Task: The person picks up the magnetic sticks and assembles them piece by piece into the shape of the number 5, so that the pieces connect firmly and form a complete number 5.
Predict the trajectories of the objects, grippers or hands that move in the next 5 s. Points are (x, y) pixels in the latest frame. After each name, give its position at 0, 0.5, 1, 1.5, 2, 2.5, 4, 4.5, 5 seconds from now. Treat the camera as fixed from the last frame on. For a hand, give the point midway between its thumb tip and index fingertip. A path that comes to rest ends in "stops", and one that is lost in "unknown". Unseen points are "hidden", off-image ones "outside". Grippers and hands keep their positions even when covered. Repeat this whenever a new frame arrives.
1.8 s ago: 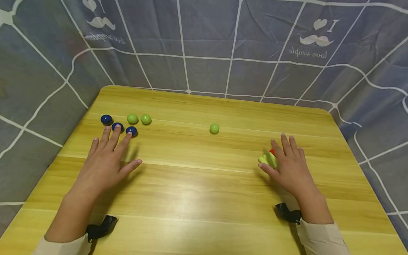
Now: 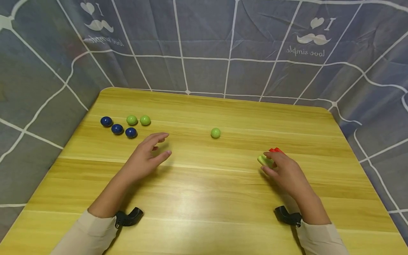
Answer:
green magnetic ball: (215, 133) (215, 133) (215, 133) (215, 133) (215, 133) (209, 127) (201, 147) (203, 149) (206, 145)
yellow-green magnetic stick: (263, 161) (263, 161) (261, 164) (260, 167) (260, 169) (258, 169) (243, 154) (236, 148) (230, 144)
left hand: (167, 144) (179, 141) (188, 136) (197, 131) (209, 130) (211, 129) (208, 143) (208, 150) (208, 149)
right hand: (261, 162) (260, 163) (259, 164) (258, 166) (258, 168) (257, 170) (240, 156) (232, 149) (225, 145)

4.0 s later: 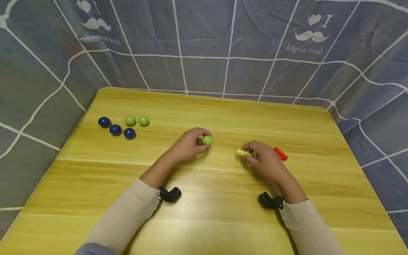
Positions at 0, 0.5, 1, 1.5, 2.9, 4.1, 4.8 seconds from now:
green magnetic ball: (207, 140) (209, 145) (209, 143) (209, 144) (204, 144) stops
yellow-green magnetic stick: (244, 153) (237, 147) (230, 143) (225, 146) (216, 146) stops
left hand: (208, 143) (209, 149) (208, 148) (209, 148) (203, 147) stops
right hand: (241, 155) (232, 148) (225, 144) (221, 146) (223, 140) (209, 140) (212, 147)

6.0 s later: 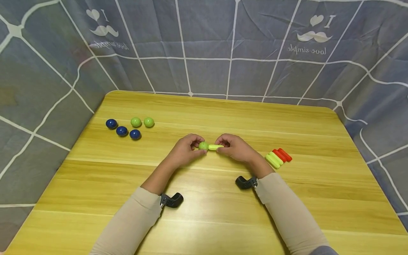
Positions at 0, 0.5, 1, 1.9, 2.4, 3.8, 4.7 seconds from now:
green magnetic ball: (149, 123) (149, 123) (149, 123) (149, 123) (149, 123) (149, 122) (171, 124)

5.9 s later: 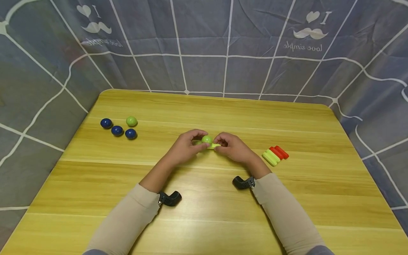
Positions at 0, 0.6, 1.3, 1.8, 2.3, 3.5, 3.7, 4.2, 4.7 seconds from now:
green magnetic ball: (207, 140) (208, 142) (208, 142) (209, 142) (209, 141) (219, 143) (221, 143) (224, 148) (224, 150)
left hand: (206, 140) (208, 141) (208, 141) (208, 141) (208, 141) (218, 143) (219, 143) (223, 148) (222, 151)
right hand: (212, 147) (212, 146) (211, 143) (213, 143) (224, 145) (225, 144) (229, 141) (252, 145) (262, 151)

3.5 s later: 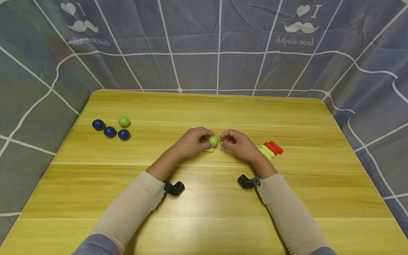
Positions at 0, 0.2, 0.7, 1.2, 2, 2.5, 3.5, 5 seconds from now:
yellow-green magnetic stick: (209, 150) (209, 150) hidden hidden (206, 149) (205, 146) (203, 142) (204, 143)
green magnetic ball: (213, 141) (214, 141) (218, 146) (218, 148) (217, 148) (217, 149) (216, 143) (216, 143)
left hand: (212, 141) (213, 141) (216, 146) (215, 149) (210, 148) (209, 145) (200, 142) (187, 142)
right hand: (218, 141) (222, 139) (246, 142) (256, 148) (255, 147) (256, 147) (257, 148) (256, 158)

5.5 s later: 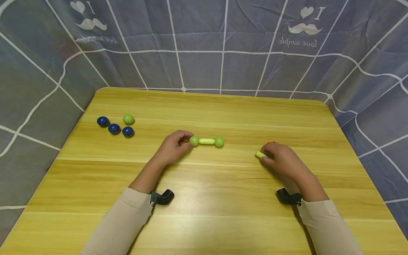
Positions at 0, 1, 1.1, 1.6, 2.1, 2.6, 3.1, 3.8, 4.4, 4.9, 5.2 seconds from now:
yellow-green magnetic stick: (261, 154) (257, 151) (256, 150) (247, 146) (242, 146) (231, 148) (208, 154) (197, 154) stops
right hand: (260, 157) (255, 151) (255, 149) (247, 142) (241, 142) (230, 144) (207, 150) (196, 151) (195, 151) (196, 151) (200, 148)

